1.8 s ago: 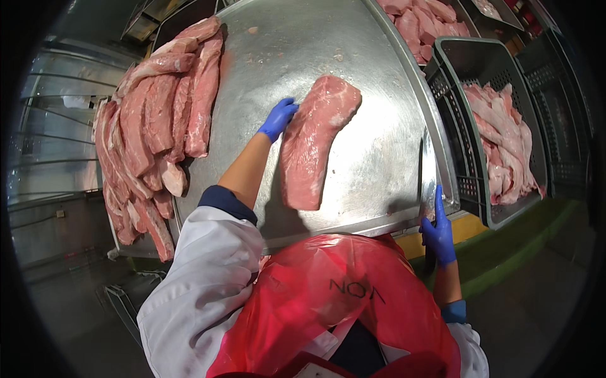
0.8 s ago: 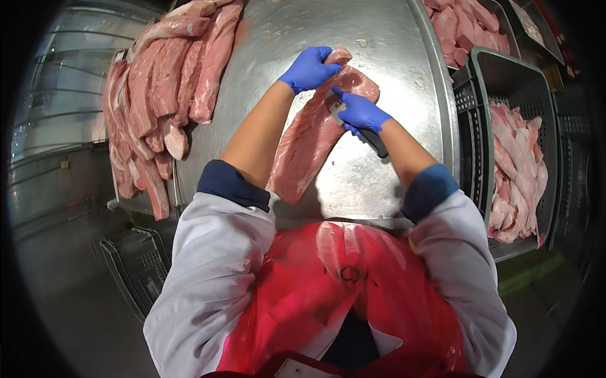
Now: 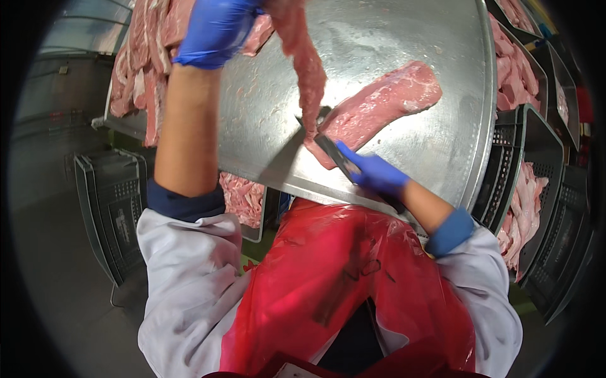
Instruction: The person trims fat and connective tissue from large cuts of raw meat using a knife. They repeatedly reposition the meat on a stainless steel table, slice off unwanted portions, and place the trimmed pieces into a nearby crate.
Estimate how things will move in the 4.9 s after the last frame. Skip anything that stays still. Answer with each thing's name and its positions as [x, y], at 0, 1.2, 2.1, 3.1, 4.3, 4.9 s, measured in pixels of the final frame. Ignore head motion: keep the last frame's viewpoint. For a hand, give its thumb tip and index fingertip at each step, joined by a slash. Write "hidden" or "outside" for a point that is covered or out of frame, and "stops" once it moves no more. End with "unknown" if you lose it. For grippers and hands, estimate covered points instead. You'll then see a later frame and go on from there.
black-handled butcher knife: [339, 159] [459, 103] [460, 195] [452, 149] [425, 138] [399, 113]
large pork loin: [373, 108] [371, 107] [395, 109] [377, 127] [363, 121] [361, 118]
left hand: outside [358, 135]/[341, 101] [416, 145]/[419, 142] [400, 133]/[412, 120] [402, 85]/[390, 86] [416, 83]/[408, 82]
right hand: [348, 166]/[337, 141] [452, 107]/[471, 91] [447, 209]/[471, 194] [443, 153]/[464, 141] [425, 142]/[427, 112] [407, 125]/[405, 91]

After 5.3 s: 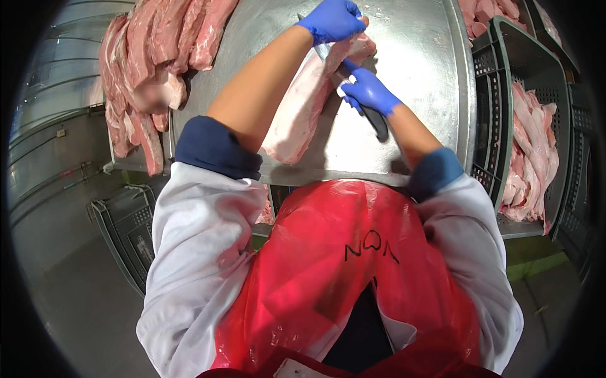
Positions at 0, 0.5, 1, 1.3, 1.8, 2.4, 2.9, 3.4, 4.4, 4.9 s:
black-handled butcher knife: [342, 80] [341, 121] [316, 106] [305, 113] [299, 150] [252, 143] [287, 82] [328, 26] [287, 66] [335, 84]
large pork loin: [312, 96] [307, 99] [298, 102] [283, 112] [245, 138] [197, 193] [277, 111] [303, 89] [283, 83] [283, 83]
long fatty meat strip: [347, 41] [312, 56] [275, 69] [256, 85] [211, 121] [156, 169] hidden hidden hidden hidden
left hand: [360, 25]/[350, 29] [337, 1]/[330, 18] outside/[261, 7] outside/[241, 13] [164, 18]/[174, 21] [77, 129]/[80, 112] unknown
right hand: [348, 94]/[340, 65] [350, 129]/[338, 99] [331, 122]/[316, 95] [317, 123]/[297, 96] [309, 156]/[290, 128] [254, 155]/[245, 126] [310, 132]/[304, 123] [331, 36]/[324, 6] [317, 57]/[284, 59] [363, 87]/[328, 75]

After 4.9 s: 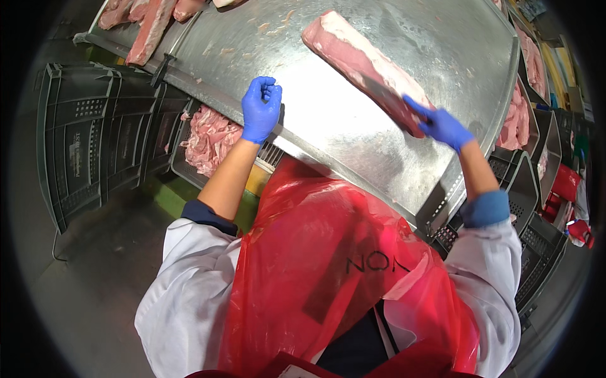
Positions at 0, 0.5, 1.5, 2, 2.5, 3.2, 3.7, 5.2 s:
black-handled butcher knife: [402, 107] [406, 86] [343, 70] [333, 89] [406, 165] [408, 144] [451, 185] [402, 113]
large pork loin: [369, 72] [369, 72] [369, 72] [369, 72] [369, 72] [365, 94] [375, 102] [366, 99]
short thin meat trimming: hidden hidden [330, 63] [241, 66] hidden hidden hidden hidden
left hand: [280, 87]/[275, 83] [354, 76]/[346, 80] [336, 64]/[341, 73] [216, 84]/[227, 79] [258, 57]/[254, 41] [350, 100]/[359, 84] [405, 122]/[399, 109] [432, 82]/[429, 84]
right hand: [422, 126]/[405, 96] [410, 107]/[417, 81] [350, 92]/[351, 61] [334, 111]/[346, 83] [401, 173]/[424, 160] [399, 154]/[423, 140] [441, 192]/[464, 182] [396, 120]/[413, 98]

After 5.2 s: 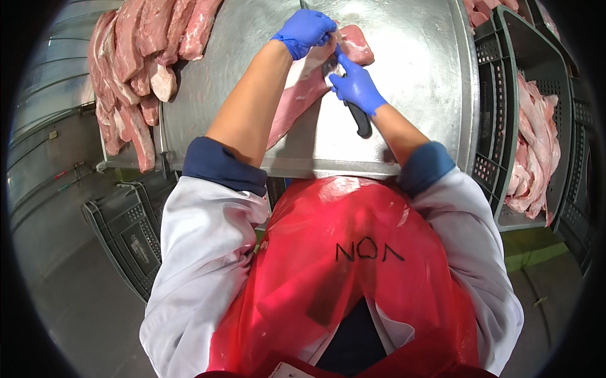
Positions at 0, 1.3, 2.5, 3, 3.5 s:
black-handled butcher knife: [338, 76] [292, 104] [257, 135] [256, 126] [373, 102]
large pork loin: [308, 87] [293, 87] [297, 77] stops
long narrow fat strip: [325, 49] [248, 61] [147, 106] [255, 10] hidden
left hand: [334, 26]/[334, 30] [228, 7]/[224, 9] [97, 54]/[97, 56] unknown
right hand: [336, 86]/[338, 53] [299, 121]/[294, 89] [267, 144]/[253, 115] [263, 137]/[252, 109] [372, 118]/[381, 78]

